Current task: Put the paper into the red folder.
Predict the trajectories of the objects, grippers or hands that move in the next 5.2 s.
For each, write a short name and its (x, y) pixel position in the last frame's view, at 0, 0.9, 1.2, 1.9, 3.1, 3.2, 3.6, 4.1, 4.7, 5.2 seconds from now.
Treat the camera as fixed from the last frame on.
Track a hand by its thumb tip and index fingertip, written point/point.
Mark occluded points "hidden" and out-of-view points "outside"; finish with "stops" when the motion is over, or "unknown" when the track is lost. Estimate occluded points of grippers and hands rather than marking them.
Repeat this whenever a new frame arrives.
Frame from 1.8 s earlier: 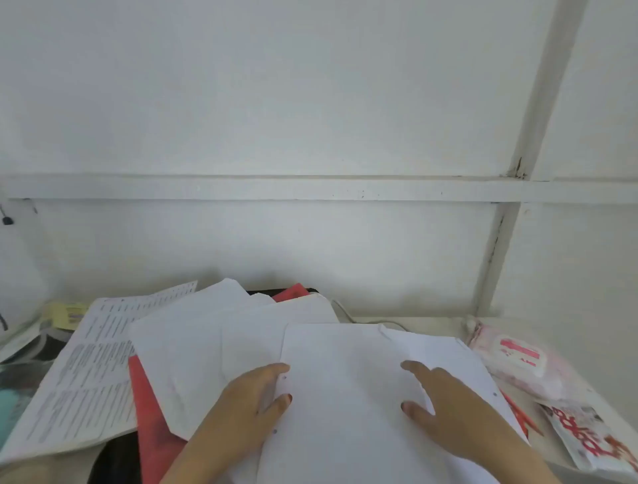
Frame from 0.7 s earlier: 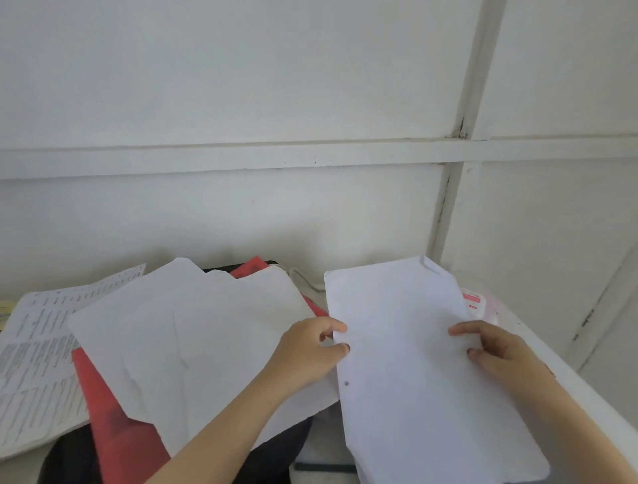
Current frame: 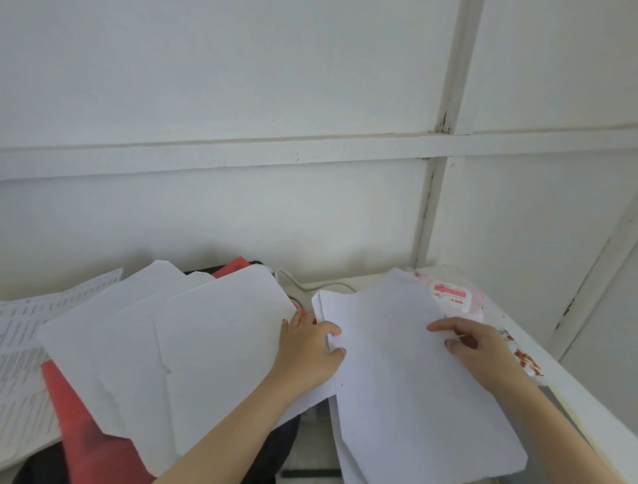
stack of blank white paper: (411, 381) (317, 279) (269, 349) (252, 367) (179, 376) (176, 375) (170, 357) (119, 249) (124, 255) (132, 261)
left hand: (342, 342)/(340, 325) (263, 241)/(267, 220) (202, 328)/(206, 305) (186, 348)/(177, 330) (105, 385)/(90, 372) (101, 388)/(87, 374) (90, 388)/(85, 370) (49, 297)/(69, 274) (66, 294)/(78, 282) (49, 274)/(58, 262)
right hand: (450, 342)/(429, 333) (367, 261)/(347, 247) (311, 302)/(293, 295) (290, 322)/(283, 306) (211, 326)/(204, 303) (207, 325)/(193, 298) (221, 316)/(181, 304) (201, 259)/(167, 240) (203, 261)/(160, 236) (201, 265)/(178, 243)

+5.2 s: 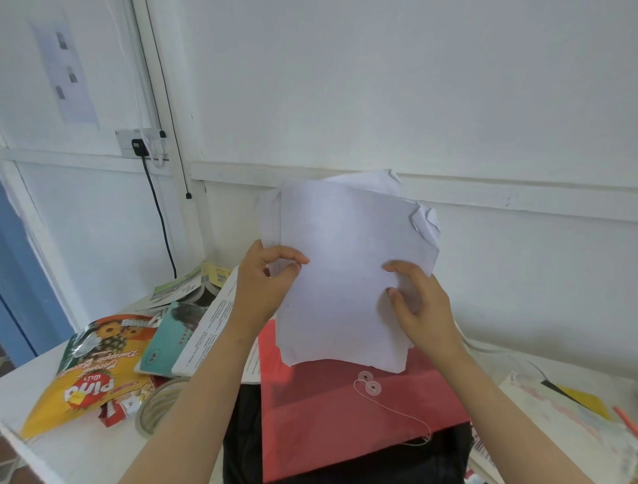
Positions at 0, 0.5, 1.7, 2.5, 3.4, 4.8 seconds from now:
stack of blank white paper: (347, 271) (345, 269) (340, 278) (342, 270) (339, 292) (488, 453)
red string-tie folder: (359, 394) (359, 394) (359, 394) (359, 394) (359, 394) (297, 415)
left hand: (296, 265)/(308, 259) (295, 275)/(308, 267) (288, 271)/(300, 256) (298, 293)/(312, 287) (296, 346)/(315, 335) outside/(352, 483)
right hand: (394, 291)/(384, 266) (394, 292)/(385, 283) (384, 267)/(406, 225) (379, 293)/(373, 268) (383, 315)/(368, 290) outside/(584, 466)

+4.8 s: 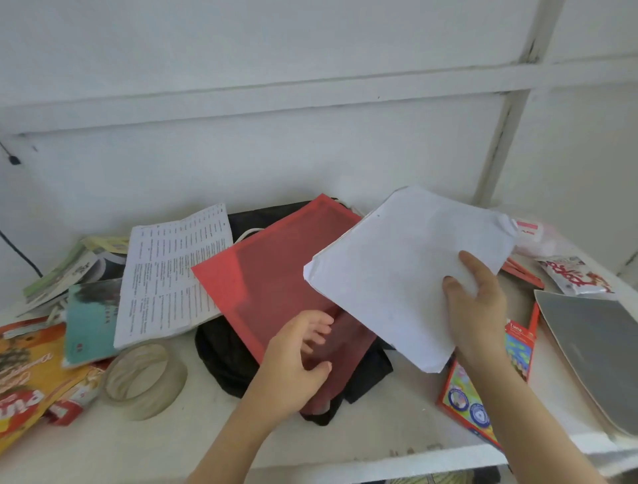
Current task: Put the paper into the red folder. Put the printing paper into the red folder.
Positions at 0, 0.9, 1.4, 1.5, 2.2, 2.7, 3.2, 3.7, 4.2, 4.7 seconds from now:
stack of blank white paper: (411, 269) (445, 350) (475, 393) (467, 379) (375, 304) (335, 302) (321, 282) (316, 282) (306, 277) hidden
red string-tie folder: (289, 284) (295, 286) (301, 282) (301, 282) (288, 262) (289, 265) (303, 280) (318, 287) (318, 289) (303, 278)
left hand: (329, 362)/(336, 325) (327, 366)/(296, 288) (321, 364)/(298, 264) (318, 366)/(299, 264) (318, 373)/(307, 264) (303, 387)/(294, 271) (311, 393)/(302, 277) (314, 403)/(309, 277) (308, 336)/(304, 339) (150, 289)/(137, 274)
right hand: (453, 277)/(460, 249) (501, 336)/(490, 298) (501, 359)/(476, 334) (494, 347)/(474, 327) (423, 300)/(432, 269) (388, 312)/(390, 279) (355, 307)/(345, 294) (351, 283)/(348, 262) (325, 327)/(341, 344) (217, 241)/(220, 229)

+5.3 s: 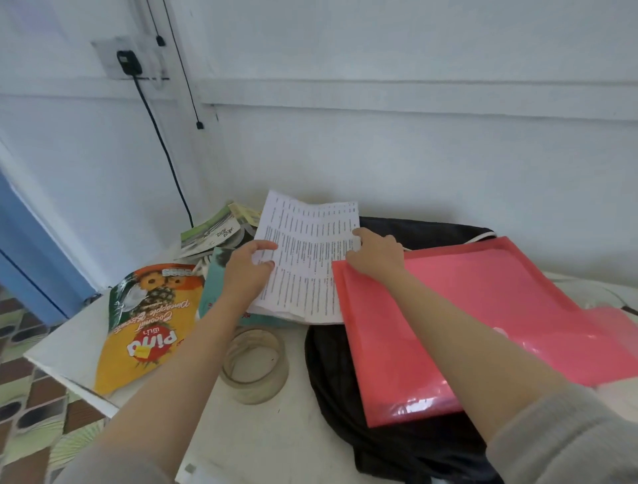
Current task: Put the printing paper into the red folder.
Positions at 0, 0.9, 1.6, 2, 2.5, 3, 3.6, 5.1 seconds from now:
red string-tie folder: (464, 324) (464, 324) (427, 356) (434, 348) (455, 334) (470, 356) (470, 364) (477, 361)
stack of printed paper: (304, 259) (373, 183) (523, 320) (562, 363) outside outside outside (555, 428)
left hand: (270, 261)/(278, 245) (290, 167)/(304, 141) (398, 312)/(411, 320) (501, 476)/(515, 387) (488, 430)/(441, 385) (446, 400)/(471, 364) (434, 440)/(458, 353) outside/(479, 349)
right hand: (354, 252)/(353, 229) (446, 166)/(445, 113) (597, 355)/(607, 310) outside outside outside outside outside

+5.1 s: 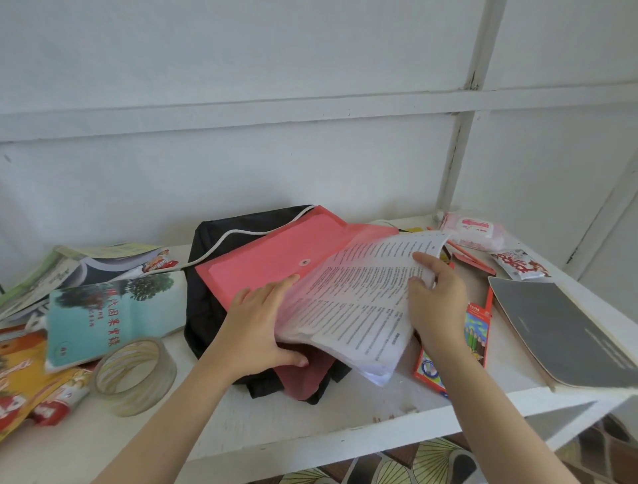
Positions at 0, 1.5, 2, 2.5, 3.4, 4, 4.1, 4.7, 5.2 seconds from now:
red string-tie folder: (294, 271) (291, 281) (289, 285) (283, 293) (284, 283) (287, 275) stops
stack of printed paper: (357, 299) (305, 293) (291, 287) (281, 280) (279, 275) stops
left hand: (312, 362)/(299, 268) (299, 375)/(285, 279) (291, 379)/(280, 289) (222, 310)/(266, 315) (253, 294)/(264, 291) (282, 323)/(295, 294) (280, 325)/(295, 296) (277, 328)/(290, 295) (280, 323)/(292, 291)
right hand: (421, 279)/(417, 252) (332, 297)/(341, 269) (309, 290)/(321, 266) (381, 304)/(342, 296) (309, 284)/(302, 261) (290, 286)/(291, 286) (291, 288)/(293, 289) (293, 287)/(298, 287) (287, 272)/(287, 276)

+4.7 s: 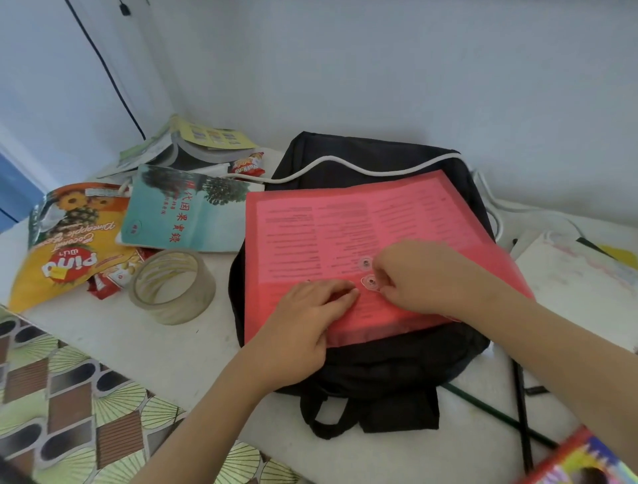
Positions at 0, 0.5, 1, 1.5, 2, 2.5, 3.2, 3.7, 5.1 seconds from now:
left hand: (324, 320)/(361, 282) (329, 318)/(365, 277) (335, 320)/(372, 282) (334, 322)/(373, 278) (362, 316)/(389, 274) (358, 319)/(392, 283) (357, 323)/(385, 290) (357, 322)/(383, 289) (335, 317)/(317, 254)
right hand: (369, 274)/(376, 275) (372, 247)/(369, 253) (346, 259)/(349, 253) (359, 252)/(362, 247) (354, 253)/(363, 247) (346, 259)/(347, 254) (359, 252)/(360, 248) (358, 249)/(364, 246) (361, 255)/(368, 253)

